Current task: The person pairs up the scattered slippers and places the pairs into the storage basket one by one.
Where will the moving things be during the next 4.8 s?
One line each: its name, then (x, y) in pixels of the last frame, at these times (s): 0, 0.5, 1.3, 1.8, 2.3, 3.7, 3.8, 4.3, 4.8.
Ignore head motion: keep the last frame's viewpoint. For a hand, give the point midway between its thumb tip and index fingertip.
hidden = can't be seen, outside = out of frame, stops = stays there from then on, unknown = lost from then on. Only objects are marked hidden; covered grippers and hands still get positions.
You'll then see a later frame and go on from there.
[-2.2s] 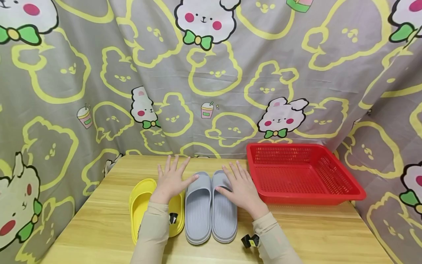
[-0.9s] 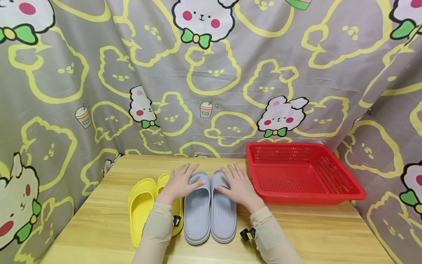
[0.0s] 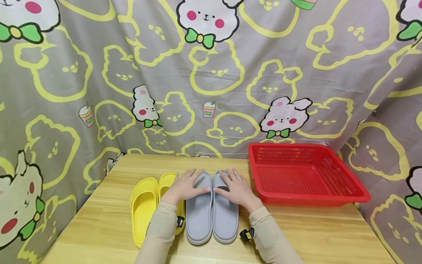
gray slipper: (199, 208) (199, 208) (199, 208) (199, 208) (199, 208) (198, 204) (198, 204) (198, 202) (198, 198)

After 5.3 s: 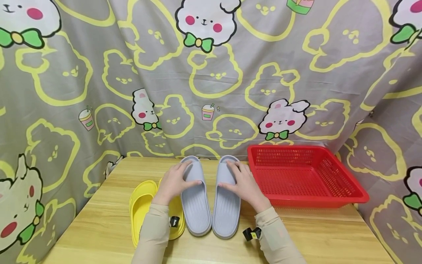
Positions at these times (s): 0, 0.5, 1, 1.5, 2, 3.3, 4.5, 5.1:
gray slipper: (194, 195) (192, 192) (190, 188) (189, 186) (188, 183) (182, 180) (179, 174) (181, 171)
gray slipper: (227, 197) (227, 193) (228, 189) (229, 185) (232, 181) (237, 167) (239, 163) (237, 163)
left hand: (196, 172) (192, 169) (189, 167) (185, 165) (182, 163) (172, 160) stops
right hand: (223, 174) (225, 171) (228, 169) (230, 167) (234, 165) (247, 156) (254, 154) (252, 155)

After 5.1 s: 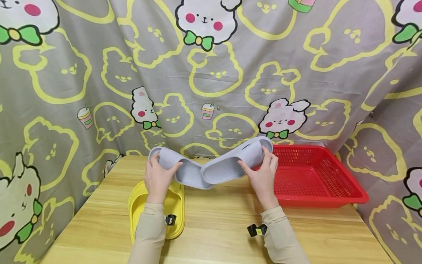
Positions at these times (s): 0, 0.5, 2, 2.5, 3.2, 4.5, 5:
gray slipper: (237, 163) (237, 163) (232, 165) (233, 166) (228, 166) (221, 165) (217, 165)
left hand: (169, 160) (170, 160) (175, 163) (178, 164) (175, 163) (169, 161) (168, 161)
right hand: (252, 155) (251, 155) (246, 157) (246, 157) (242, 159) (239, 165) (234, 167)

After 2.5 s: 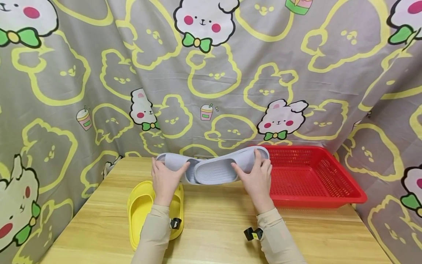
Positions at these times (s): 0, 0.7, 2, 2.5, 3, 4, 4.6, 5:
gray slipper: (186, 169) (185, 168) (179, 167) (178, 166) (178, 166) (175, 165) (177, 166) (179, 166)
gray slipper: (231, 166) (226, 167) (220, 165) (216, 166) (215, 169) (211, 170) stops
left hand: (176, 165) (174, 164) (168, 162) (167, 162) (167, 162) (164, 162) (167, 163) (169, 163)
right hand: (245, 158) (240, 159) (238, 166) (232, 168) (231, 170) (226, 172) (223, 173) (222, 173)

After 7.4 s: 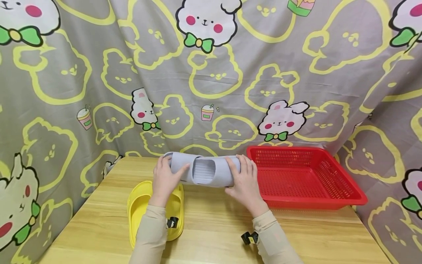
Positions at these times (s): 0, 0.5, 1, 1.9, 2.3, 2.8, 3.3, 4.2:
gray slipper: (189, 166) (194, 165) (194, 167) (195, 168) (196, 169) (198, 169) stops
gray slipper: (215, 172) (221, 169) stops
left hand: (179, 162) (184, 165) (182, 169) (183, 171) (184, 172) (186, 172) stops
right hand: (226, 174) (232, 172) stops

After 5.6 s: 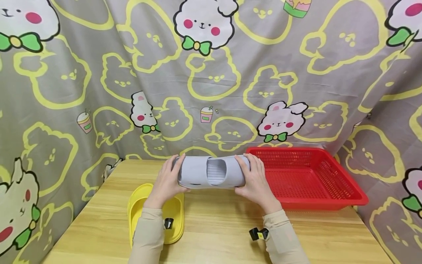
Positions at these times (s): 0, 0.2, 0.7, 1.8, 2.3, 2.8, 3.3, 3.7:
gray slipper: (201, 171) (201, 171) (202, 171) (200, 171) (202, 171) (204, 170) (207, 166) (212, 163)
gray slipper: (226, 172) (226, 172) (227, 172) (224, 172) (225, 172) (228, 171) (232, 168) (236, 165)
right hand: (236, 174) (236, 174) (236, 174) (232, 175) (234, 174) (236, 173) (240, 171) (245, 169)

